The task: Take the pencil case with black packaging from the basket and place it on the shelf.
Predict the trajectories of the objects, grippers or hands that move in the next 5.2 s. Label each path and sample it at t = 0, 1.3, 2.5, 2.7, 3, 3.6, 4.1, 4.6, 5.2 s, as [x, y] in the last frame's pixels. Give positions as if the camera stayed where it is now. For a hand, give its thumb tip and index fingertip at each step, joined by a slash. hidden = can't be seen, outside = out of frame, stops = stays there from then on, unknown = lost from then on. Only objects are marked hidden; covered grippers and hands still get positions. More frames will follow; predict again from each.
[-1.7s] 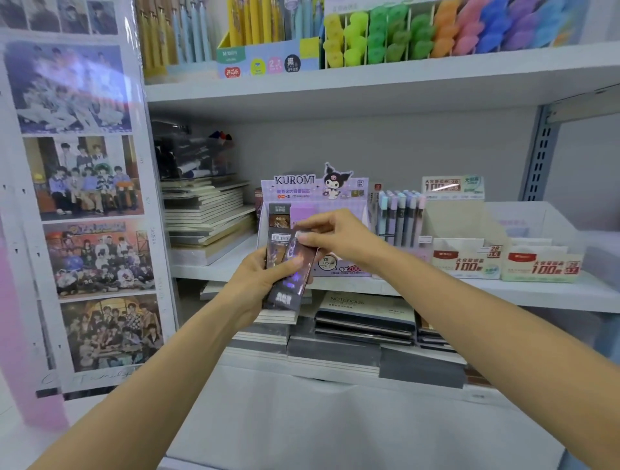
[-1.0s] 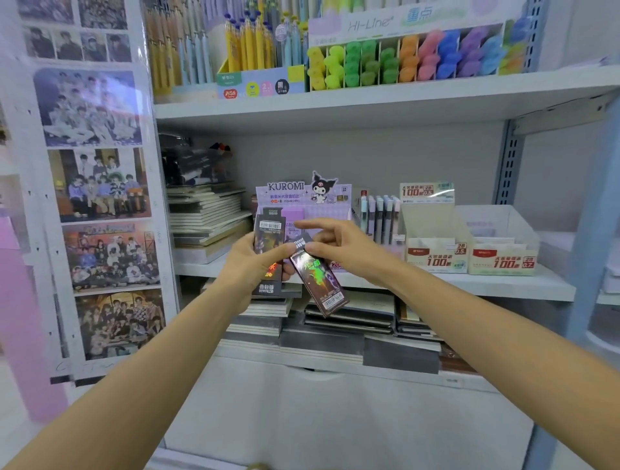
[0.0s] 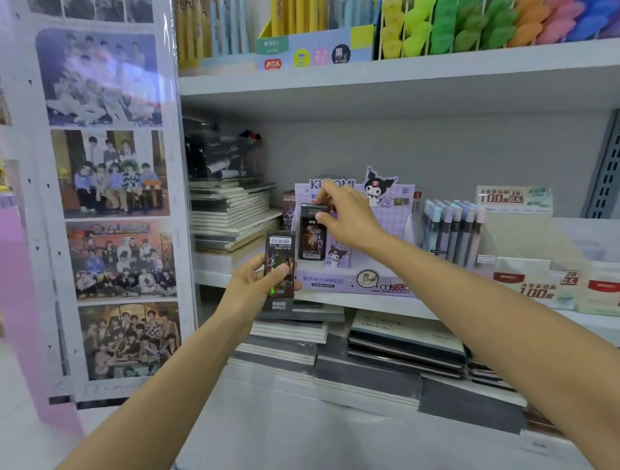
black holographic case, dark red label: [313, 233] [311, 217] hidden hidden hidden hidden hidden hidden hidden
black holographic case, dark red label: [280, 269] [305, 242] [315, 235] [314, 235] [309, 235] [313, 238] [317, 249] stops
left hand: [286, 264]/[289, 256] [305, 269]/[300, 259] [311, 318]/[310, 263] [312, 318]/[311, 263] [313, 320]/[311, 263] [312, 319]/[312, 264] [353, 456]/[351, 434] outside outside
right hand: [318, 215]/[318, 207] [327, 216]/[324, 206] [318, 223]/[323, 212] [318, 223]/[322, 211] [310, 218]/[313, 205] [319, 225]/[316, 205] outside outside outside

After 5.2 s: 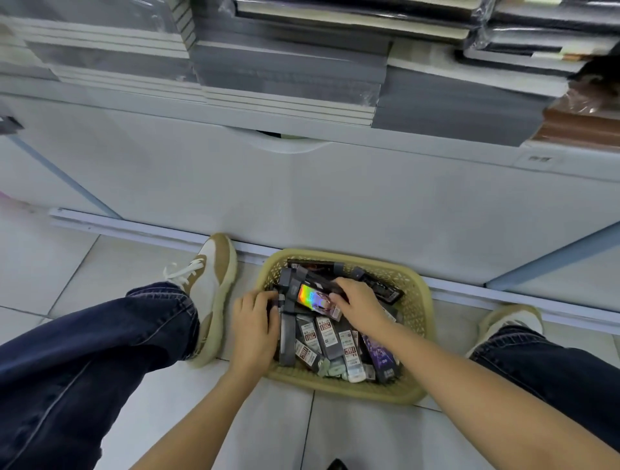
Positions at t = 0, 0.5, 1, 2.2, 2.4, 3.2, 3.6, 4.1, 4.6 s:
black case with purple label: hidden hidden hidden [291, 253] [309, 249] hidden hidden hidden hidden
black case with purple label: hidden [303, 289] [290, 303] [266, 265] [262, 245] hidden hidden hidden hidden
black case with orange label: [315, 298] [285, 309] [265, 296] [235, 247] [229, 213] hidden hidden hidden hidden
left hand: [274, 307]/[276, 295] [302, 294]/[309, 294] [289, 295]/[291, 293] [295, 253]/[288, 245] [305, 237]/[293, 222] unknown
right hand: [329, 291]/[329, 286] [305, 311]/[302, 308] [333, 307]/[334, 279] [308, 266]/[307, 255] [304, 196]/[299, 163] unknown

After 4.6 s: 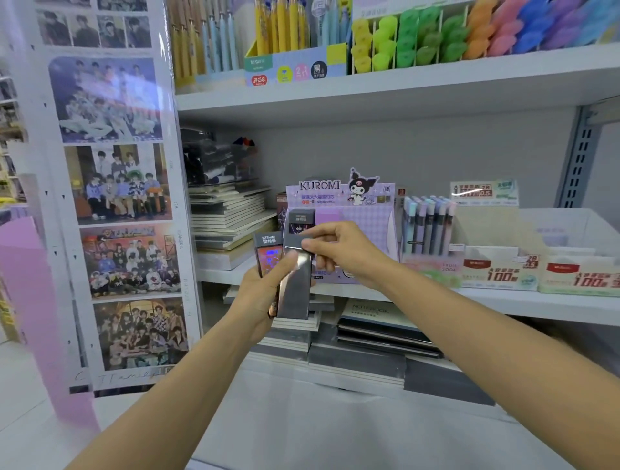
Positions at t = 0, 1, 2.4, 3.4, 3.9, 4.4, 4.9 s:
black case with purple label: [295, 276] [308, 229] [299, 224] hidden hidden hidden hidden
black case with orange label: [269, 257] [252, 274] [321, 233] [295, 239] [293, 246] stops
left hand: [294, 252]/[301, 256] [265, 265]/[265, 261] [297, 274]/[286, 251] [286, 301]/[286, 255] [295, 313]/[289, 267] outside outside
right hand: [303, 245]/[299, 239] [313, 216]/[314, 203] [335, 215]/[337, 210] [291, 229]/[288, 215] [311, 256]/[310, 220] outside outside

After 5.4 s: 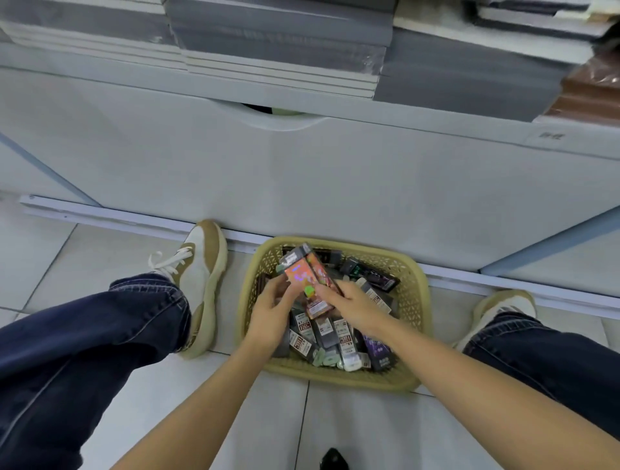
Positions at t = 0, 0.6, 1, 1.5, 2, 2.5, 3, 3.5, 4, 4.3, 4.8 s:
black case with purple label: hidden hidden hidden [311, 308] [318, 284] [330, 276] [335, 286] [404, 145] hidden hidden hidden
black case with orange label: hidden hidden hidden [295, 291] [292, 275] [281, 252] [273, 242] [236, 142] hidden hidden hidden
black case with orange label: [305, 283] [227, 294] [229, 297] [244, 297] [260, 293] [247, 282] [233, 277] [168, 202] hidden hidden hidden
left hand: [300, 284]/[304, 279] [241, 274]/[238, 278] [240, 276]/[241, 279] [260, 280]/[256, 276] [296, 283]/[287, 272] [289, 259]/[279, 255] [283, 253]/[260, 256] [241, 153]/[223, 154] unknown
right hand: [311, 287]/[304, 292] [282, 298]/[281, 268] [253, 308]/[261, 284] [298, 273]/[297, 257] [308, 272]/[296, 258] [332, 259]/[317, 243] [343, 344]/[325, 258] [443, 121]/[453, 52] unknown

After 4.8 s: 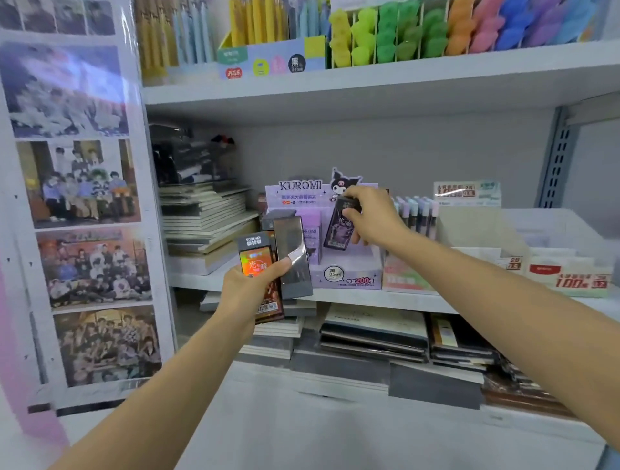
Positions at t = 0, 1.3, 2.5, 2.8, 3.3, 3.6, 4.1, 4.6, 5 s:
black case with purple label: [341, 224] [332, 233] hidden hidden [322, 228] [322, 228] [322, 228] [322, 228] hidden
black case with orange label: [293, 257] [282, 244] [339, 234] [325, 253] [338, 223] [330, 226] [294, 231] [291, 230] [287, 233]
black case with orange label: [260, 276] [266, 268] [290, 272] [299, 278] [285, 277] [293, 276] [256, 273] [253, 274] [250, 274]
left hand: [289, 261]/[280, 262] [293, 256]/[286, 256] [308, 248]/[311, 253] [324, 264]/[322, 258] [306, 262]/[305, 262] [311, 272]/[308, 267] [275, 264]/[272, 260] [273, 266]/[268, 261] [270, 266]/[265, 260]
right hand: [348, 208]/[340, 200] [337, 217]/[332, 206] [347, 236]/[346, 242] [337, 252]/[341, 252] [365, 194]/[361, 189] [357, 207]/[354, 203] [321, 209]/[317, 205] [315, 205]/[312, 200] [312, 214]/[311, 209]

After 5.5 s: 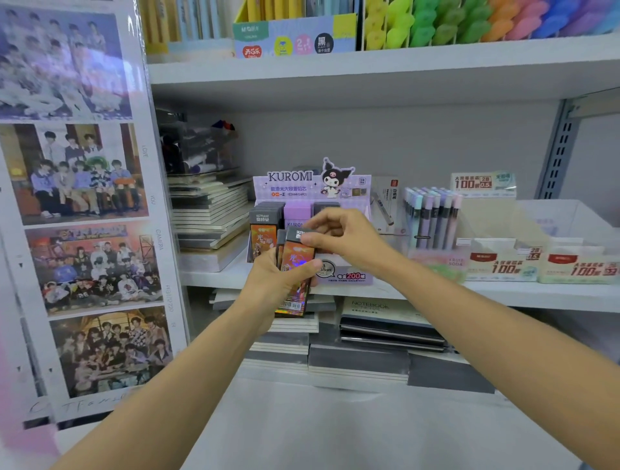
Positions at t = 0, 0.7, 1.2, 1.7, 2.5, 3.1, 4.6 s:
black case with orange label: [295, 271] [352, 211] [333, 227] [330, 229] hidden hidden hidden
black case with orange label: [280, 254] [292, 261] [287, 267] [288, 268] [341, 229] [336, 231] hidden
left hand: [319, 261]/[312, 255] [296, 247]/[301, 242] [290, 251]/[297, 248] [292, 254]/[298, 249] [309, 252]/[308, 239] [308, 294]/[316, 251] outside
right hand: [300, 239]/[303, 231] [367, 181]/[366, 177] [340, 200]/[335, 197] [338, 209]/[333, 196] [353, 205]/[349, 203] [343, 209]/[341, 209] outside

